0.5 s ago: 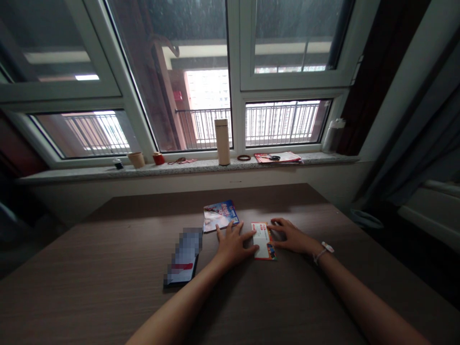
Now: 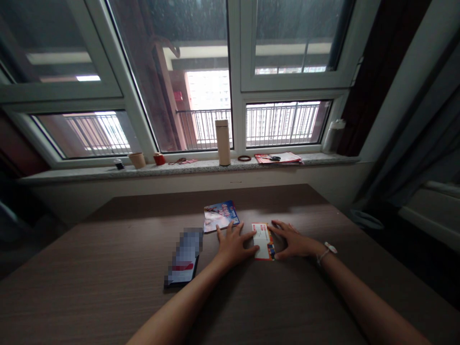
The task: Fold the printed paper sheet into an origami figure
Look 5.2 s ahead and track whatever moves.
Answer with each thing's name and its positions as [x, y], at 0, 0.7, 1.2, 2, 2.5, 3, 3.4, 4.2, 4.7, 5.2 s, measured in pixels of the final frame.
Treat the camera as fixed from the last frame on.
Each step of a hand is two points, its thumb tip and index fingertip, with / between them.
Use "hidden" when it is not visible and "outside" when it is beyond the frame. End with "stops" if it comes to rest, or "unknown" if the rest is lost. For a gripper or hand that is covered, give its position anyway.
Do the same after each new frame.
right hand: [276, 260]/[268, 227] [273, 234]/[270, 232] [272, 237]/[271, 238] [271, 228]/[267, 225] [271, 229]/[267, 221] [269, 232]/[267, 226] [271, 240]/[267, 226] [277, 260]/[267, 226] [275, 240]/[269, 226] [274, 239]/[271, 238]

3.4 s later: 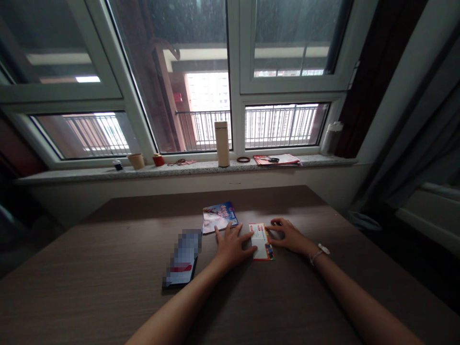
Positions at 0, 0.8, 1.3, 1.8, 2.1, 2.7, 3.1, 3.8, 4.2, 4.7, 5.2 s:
right hand: [269, 241]/[265, 228] [276, 261]/[266, 228] [273, 241]/[268, 227] [272, 240]/[270, 239] [270, 233]/[267, 233] [271, 229]/[265, 224] [270, 231]/[265, 226] [270, 245]/[265, 230] [273, 255]/[266, 230] unknown

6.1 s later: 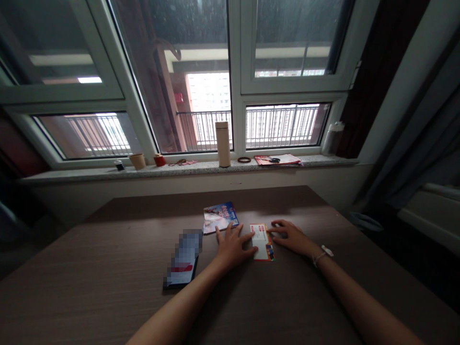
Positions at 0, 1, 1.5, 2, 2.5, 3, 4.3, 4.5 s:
right hand: [274, 238]/[268, 231] [269, 237]/[266, 222] [271, 238]/[262, 231] [268, 244]/[265, 241] [268, 241]/[264, 242] [264, 235]/[264, 236] [261, 239]/[257, 236] [261, 239]/[257, 235]

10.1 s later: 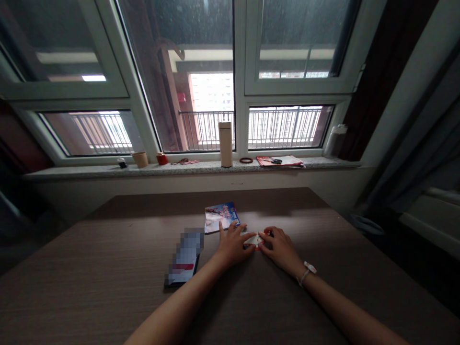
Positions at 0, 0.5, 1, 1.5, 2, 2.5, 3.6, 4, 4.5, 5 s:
right hand: [261, 244]/[258, 235] [260, 247]/[258, 235] [261, 244]/[258, 234] [261, 247]/[258, 234] [262, 243]/[258, 234] [262, 243]/[258, 234] [267, 239]/[264, 238] [265, 246]/[262, 246] [267, 243]/[265, 244] [271, 238]/[270, 239]

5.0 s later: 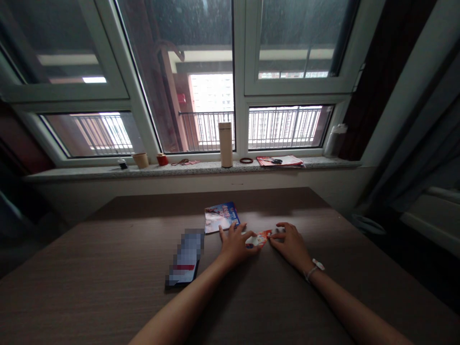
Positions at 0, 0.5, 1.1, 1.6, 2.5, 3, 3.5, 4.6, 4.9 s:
right hand: [272, 238]/[271, 238] [275, 233]/[273, 231] [276, 233]/[274, 230] [272, 233]/[274, 233] [268, 236]/[268, 235] [267, 242]/[268, 233] [266, 247]/[268, 233] stops

